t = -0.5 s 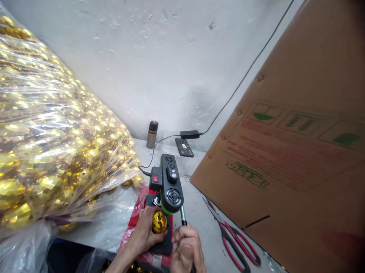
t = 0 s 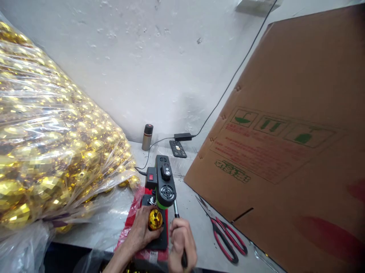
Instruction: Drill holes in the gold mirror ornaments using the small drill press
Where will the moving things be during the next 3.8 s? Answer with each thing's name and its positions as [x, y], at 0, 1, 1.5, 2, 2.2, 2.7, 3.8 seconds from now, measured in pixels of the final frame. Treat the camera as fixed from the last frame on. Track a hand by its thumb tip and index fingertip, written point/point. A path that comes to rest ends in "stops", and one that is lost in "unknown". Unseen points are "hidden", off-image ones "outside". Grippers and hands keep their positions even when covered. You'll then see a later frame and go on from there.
drill press lever with black grip: [179, 231] hidden hidden [185, 225] [186, 224] [184, 227] [186, 223]
gold mirror ball ornament: hidden [133, 182] [131, 194] [129, 210] [142, 217] [150, 224] [152, 220]
left hand: [157, 228]/[156, 211] [117, 196]/[124, 192] unknown

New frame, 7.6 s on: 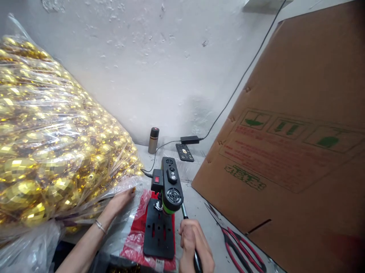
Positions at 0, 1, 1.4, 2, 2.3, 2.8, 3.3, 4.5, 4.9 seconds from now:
gold mirror ball ornament: [131, 190] [158, 225] [160, 226] [161, 227] [161, 227] [161, 227] [161, 226] hidden hidden
left hand: [137, 185]/[136, 183] [159, 234]/[156, 215] [163, 232]/[161, 217] stops
right hand: [189, 226]/[180, 245] [190, 216]/[184, 238] [190, 220]/[184, 240] [187, 237]/[175, 253] [188, 238]/[175, 254] [189, 240]/[177, 253] [190, 243]/[176, 253] unknown

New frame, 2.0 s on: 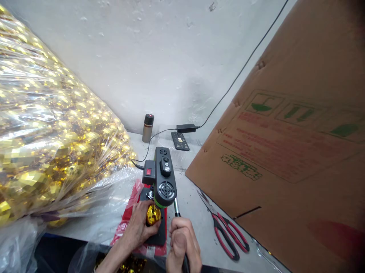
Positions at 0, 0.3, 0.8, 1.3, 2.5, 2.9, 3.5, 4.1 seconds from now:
gold mirror ball ornament: hidden hidden hidden hidden hidden [119, 184] [147, 212] [135, 211]
right hand: [180, 231]/[166, 247] [181, 232]/[167, 247] [182, 235]/[168, 247] [183, 238]/[167, 246] unknown

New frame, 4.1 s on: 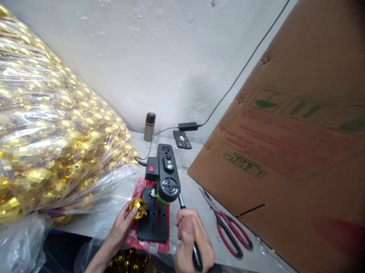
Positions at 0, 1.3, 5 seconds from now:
gold mirror ball ornament: [137, 209] [155, 213] hidden
left hand: [136, 205]/[140, 199] [159, 220]/[158, 204] [121, 175]/[128, 181]
right hand: [185, 218]/[175, 239] [183, 225]/[170, 244] [184, 216]/[173, 233]

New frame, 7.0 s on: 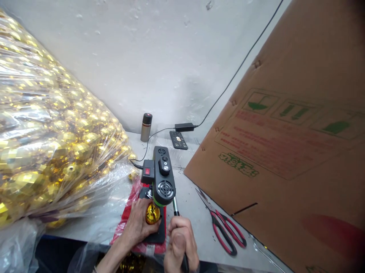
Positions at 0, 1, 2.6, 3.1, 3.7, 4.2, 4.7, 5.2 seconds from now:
gold mirror ball ornament: [152, 214] [150, 214] [103, 263] hidden hidden hidden hidden hidden
gold mirror ball ornament: [132, 177] [132, 177] hidden [126, 193] [150, 211] [152, 214] stops
right hand: [180, 231]/[166, 243] [181, 231]/[167, 242] [178, 223]/[167, 238] [178, 221]/[170, 239] [180, 220]/[171, 237] [179, 226]/[169, 243] [180, 232]/[166, 244] [179, 235]/[167, 245]

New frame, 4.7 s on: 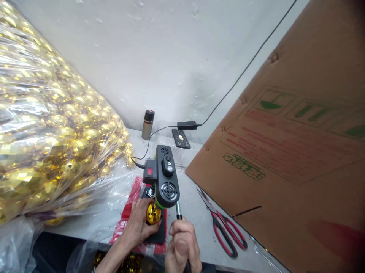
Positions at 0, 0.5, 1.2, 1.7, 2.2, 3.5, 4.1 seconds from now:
drill press lever with black grip: [182, 231] [182, 233] [193, 230] hidden hidden [187, 234] [182, 233]
gold mirror ball ornament: [153, 213] [152, 214] [147, 224] hidden hidden hidden hidden
gold mirror ball ornament: hidden hidden hidden hidden [128, 180] [152, 213] [153, 213]
left hand: [156, 219]/[155, 207] [156, 219]/[155, 206] [153, 234]/[152, 210] unknown
right hand: [184, 237]/[168, 248] [182, 239]/[169, 249] [188, 218]/[176, 237] unknown

